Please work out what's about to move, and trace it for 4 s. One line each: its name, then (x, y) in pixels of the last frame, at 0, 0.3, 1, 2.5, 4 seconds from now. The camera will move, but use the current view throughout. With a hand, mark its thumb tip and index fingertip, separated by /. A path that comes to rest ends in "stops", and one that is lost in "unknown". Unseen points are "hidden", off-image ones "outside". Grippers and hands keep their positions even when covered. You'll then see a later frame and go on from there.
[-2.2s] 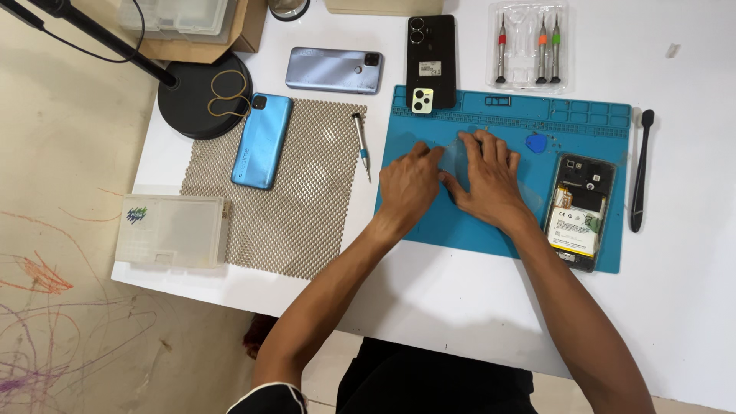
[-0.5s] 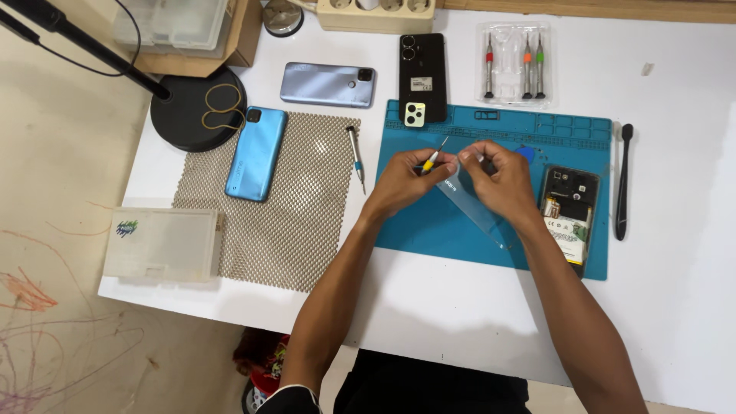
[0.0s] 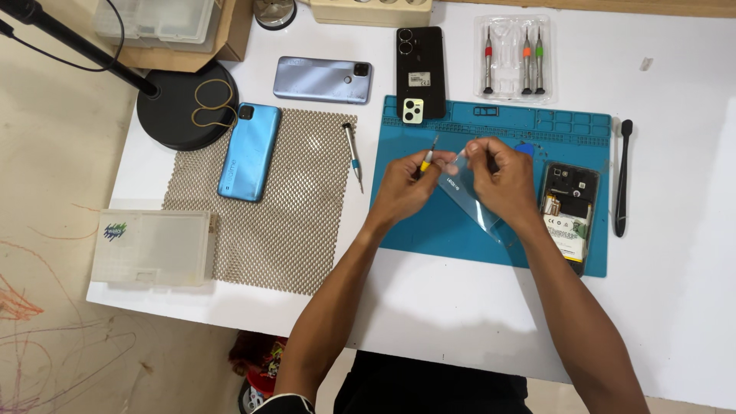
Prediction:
left hand: (441, 162)/(454, 157) (450, 164)/(452, 167) (427, 173)/(422, 160) (428, 192)/(431, 185) (436, 190)/(439, 174)
right hand: (471, 146)/(465, 154) (469, 153)/(469, 153) (463, 160)/(469, 136) (437, 199)/(459, 161) (442, 200)/(458, 160)

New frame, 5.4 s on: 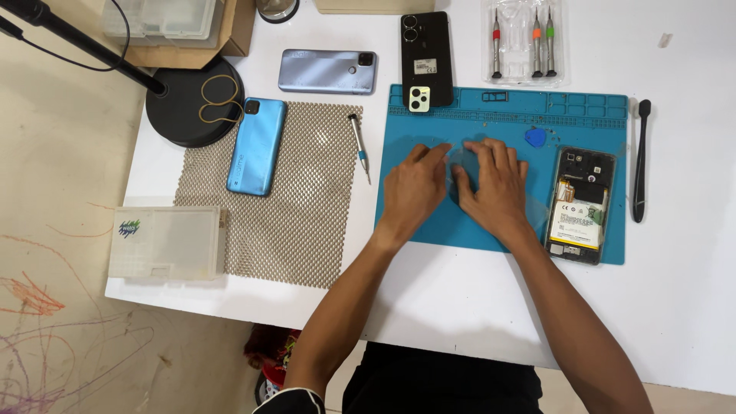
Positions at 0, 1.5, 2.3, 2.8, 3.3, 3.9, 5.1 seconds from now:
left hand: (442, 161)/(446, 147) (442, 166)/(447, 154) (438, 167)/(441, 166) (446, 163)/(446, 161) (446, 164)/(446, 161) (436, 165)/(440, 161) (446, 163)/(451, 153)
right hand: (457, 173)/(467, 145) (461, 158)/(463, 147) (465, 158)/(466, 148) (465, 157)/(465, 147) (465, 158)/(466, 148) (467, 155)/(466, 149) (473, 149)/(475, 149)

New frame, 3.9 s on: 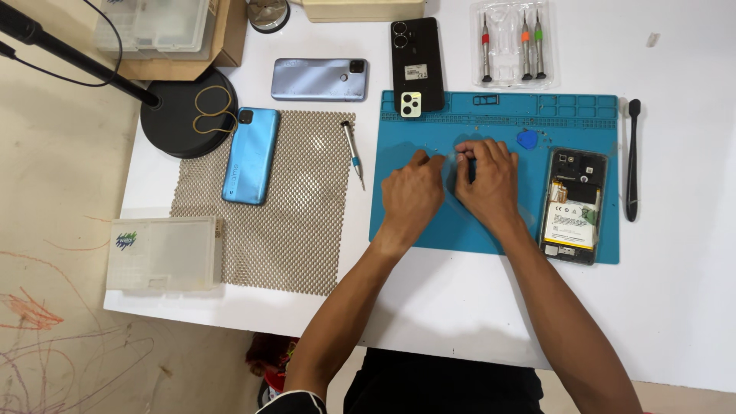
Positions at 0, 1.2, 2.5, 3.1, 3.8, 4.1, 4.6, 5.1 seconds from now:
yellow-banded precision screwdriver: hidden hidden (412, 167) (427, 169) (423, 168) (417, 163) (420, 167) (424, 167)
left hand: (431, 168)/(434, 163) (441, 166)/(445, 156) (434, 168)/(423, 157) (448, 164)/(453, 162) (443, 162)/(452, 160) (434, 158)/(445, 152) (448, 165)/(448, 163) (443, 162)/(445, 170)
right hand: (461, 157)/(460, 152) (468, 151)/(469, 151) (443, 165)/(468, 150) (475, 169)/(474, 162) (475, 174)/(478, 156) (479, 168)/(481, 153) (476, 170)/(479, 156) (473, 172)/(475, 158)

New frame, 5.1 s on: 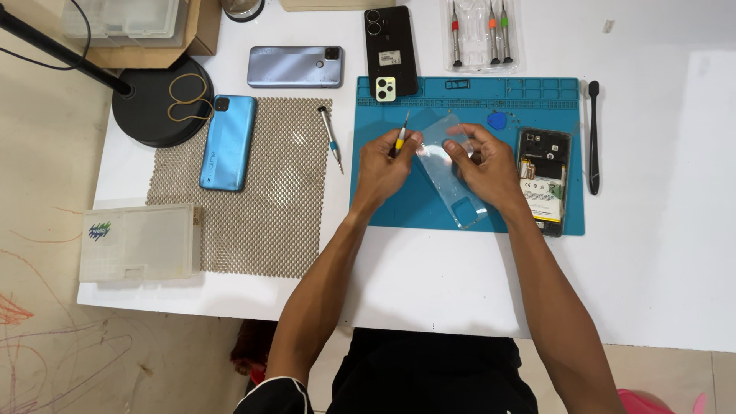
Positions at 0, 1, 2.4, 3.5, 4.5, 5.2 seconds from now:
yellow-banded precision screwdriver: (399, 144) (395, 144) (388, 136) (380, 134) hidden hidden
left hand: (417, 137)/(419, 146) (424, 144)/(415, 143) (394, 126)/(403, 120) (390, 129)/(388, 120) (407, 163)/(407, 143) (404, 169)/(401, 146)
right hand: (446, 147)/(448, 134) (446, 147)/(448, 135) (457, 142)/(464, 126) (454, 157)/(445, 144) (417, 177)/(428, 141) (417, 175)/(429, 142)

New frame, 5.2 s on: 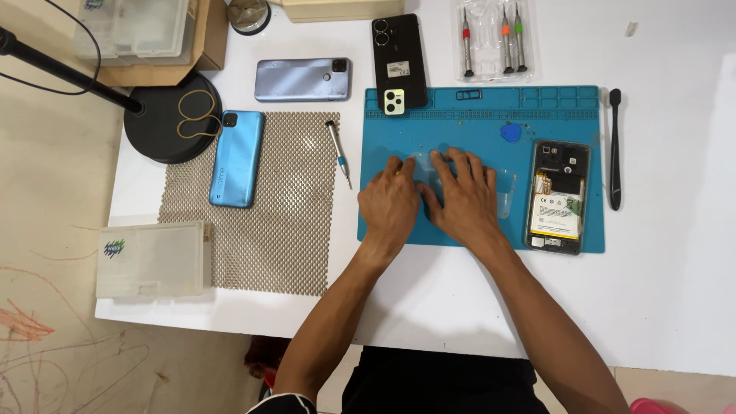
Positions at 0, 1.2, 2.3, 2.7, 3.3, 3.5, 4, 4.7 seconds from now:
clear plastic phone back cover: (462, 187) (460, 183) (457, 185) (457, 188) (461, 194) (462, 193) (457, 198) (442, 201)
yellow-banded precision screwdriver: hidden (382, 159) (402, 174) (397, 175) (398, 177) (398, 177) (399, 177) (392, 174)
left hand: (411, 185)/(407, 161) (394, 151)/(392, 141) (424, 192)/(413, 172) (426, 195)/(404, 161) (424, 183)/(410, 164) (426, 192)/(409, 167) (423, 188)/(414, 172) (404, 169)/(403, 166)
right hand: (424, 191)/(436, 157) (412, 207)/(435, 155) (435, 220)/(450, 159) (480, 237)/(495, 168) (499, 239)/(505, 185) (499, 239)/(504, 187) (492, 234)/(495, 190) (428, 250)/(438, 229)

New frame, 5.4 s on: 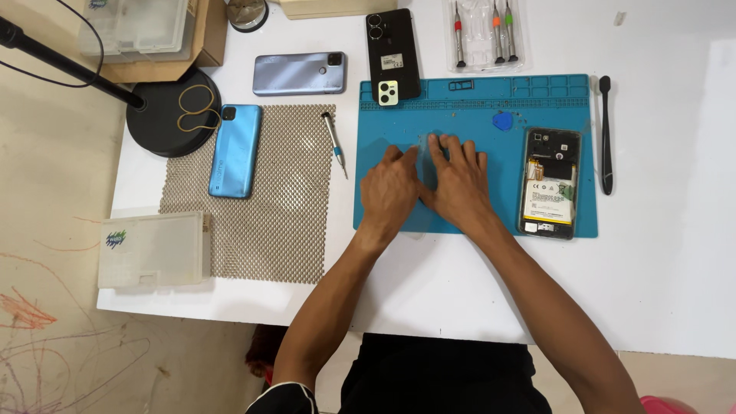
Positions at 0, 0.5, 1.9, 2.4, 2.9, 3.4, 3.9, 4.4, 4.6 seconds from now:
left hand: (411, 164)/(412, 149) (413, 167)/(413, 145) (411, 165)/(414, 144) (412, 166)/(414, 145) (414, 164)/(415, 141) (420, 158)/(423, 139) stops

